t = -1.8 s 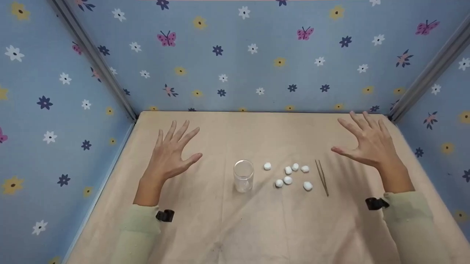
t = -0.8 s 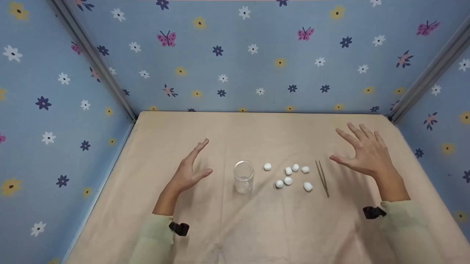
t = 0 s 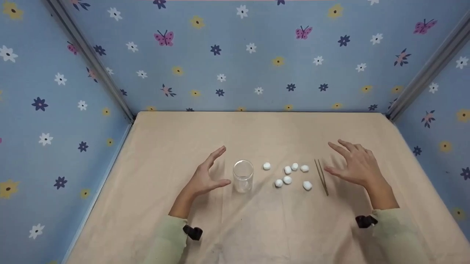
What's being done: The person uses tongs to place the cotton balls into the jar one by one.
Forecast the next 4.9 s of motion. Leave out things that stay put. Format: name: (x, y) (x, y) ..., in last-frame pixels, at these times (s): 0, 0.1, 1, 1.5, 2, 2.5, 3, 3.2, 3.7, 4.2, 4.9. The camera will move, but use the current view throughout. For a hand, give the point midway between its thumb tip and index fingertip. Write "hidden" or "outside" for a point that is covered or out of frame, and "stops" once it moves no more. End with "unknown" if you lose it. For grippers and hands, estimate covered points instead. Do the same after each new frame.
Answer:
metal tweezers: (322, 177) (322, 177) (322, 177) (322, 177) (321, 176) (321, 175) (320, 173) (321, 172) (321, 172) (323, 170) (326, 168)
left hand: (224, 160) (226, 161) (235, 168) (238, 169) stops
right hand: (322, 153) (322, 154) (317, 162) (316, 165) (313, 169) (316, 172) (317, 172) (318, 172) (318, 172) (318, 170) (320, 166)

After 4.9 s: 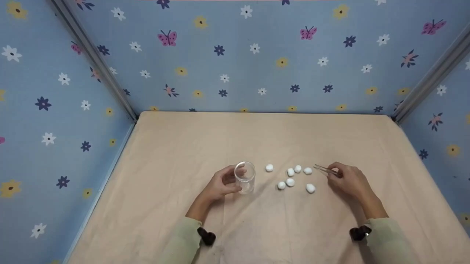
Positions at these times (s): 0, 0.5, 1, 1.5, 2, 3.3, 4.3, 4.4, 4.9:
metal tweezers: (330, 171) (331, 170) (330, 170) (325, 172) (324, 173) (324, 172) (322, 166) (321, 165) (318, 162)
white cotton ball: (308, 171) (308, 171) (308, 171) (308, 171) (308, 171) (308, 170) (305, 163) (305, 162) (301, 159)
right hand: (323, 169) (324, 168) (324, 168) (320, 170) (319, 172) (319, 171) (318, 164) (317, 164) (314, 160)

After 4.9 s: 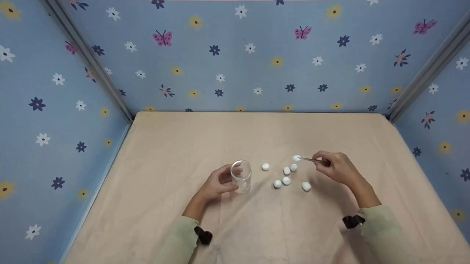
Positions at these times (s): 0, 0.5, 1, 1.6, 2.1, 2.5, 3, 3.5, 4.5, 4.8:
metal tweezers: (314, 161) (309, 159) (302, 158) (291, 159) (281, 159) (273, 160) (263, 164) (261, 167) (265, 164) (270, 164)
white cotton ball: (297, 158) (292, 156) (285, 156) (274, 157) (264, 158) (256, 160) (246, 165) (244, 170) (243, 187) (243, 187)
right hand: (310, 159) (305, 157) (297, 157) (287, 156) (277, 157) (270, 158) (260, 163) (258, 165) (263, 162) (267, 162)

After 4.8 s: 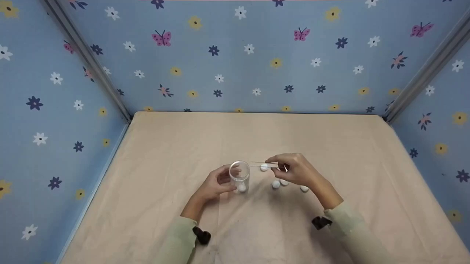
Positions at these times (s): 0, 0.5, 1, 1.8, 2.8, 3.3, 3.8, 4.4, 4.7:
metal tweezers: (268, 164) (278, 163) (283, 160) (280, 161) (277, 167) stops
right hand: (265, 162) (272, 160) (278, 158) (274, 159) (272, 166) stops

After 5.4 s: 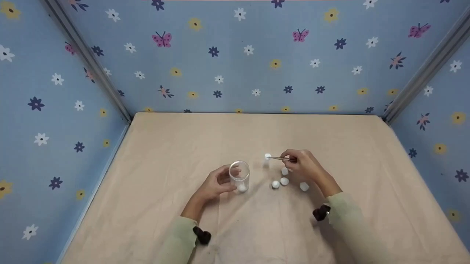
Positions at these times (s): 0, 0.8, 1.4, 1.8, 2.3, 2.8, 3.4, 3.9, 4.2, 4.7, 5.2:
metal tweezers: (281, 158) (280, 154) (277, 154) (274, 154) (270, 156) (265, 161) (258, 165) (259, 165) (261, 164) (268, 162) (277, 161)
white cotton ball: (267, 156) (265, 152) (261, 152) (258, 152) (253, 154) (247, 159) (242, 165) (240, 186) stops
right hand: (277, 157) (276, 152) (272, 152) (270, 152) (266, 154) (260, 158) (255, 163) (256, 163) (258, 161) (264, 160) (273, 159)

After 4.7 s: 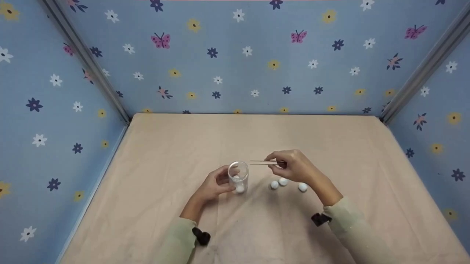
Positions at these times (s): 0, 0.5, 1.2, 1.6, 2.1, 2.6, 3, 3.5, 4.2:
metal tweezers: (267, 163) (276, 161) (290, 161) (297, 162) (304, 161) (306, 162) (306, 162) (307, 165) (304, 170)
right hand: (263, 160) (272, 160) (285, 159) (292, 161) (299, 159) (301, 159) (300, 160) (301, 164) (299, 169)

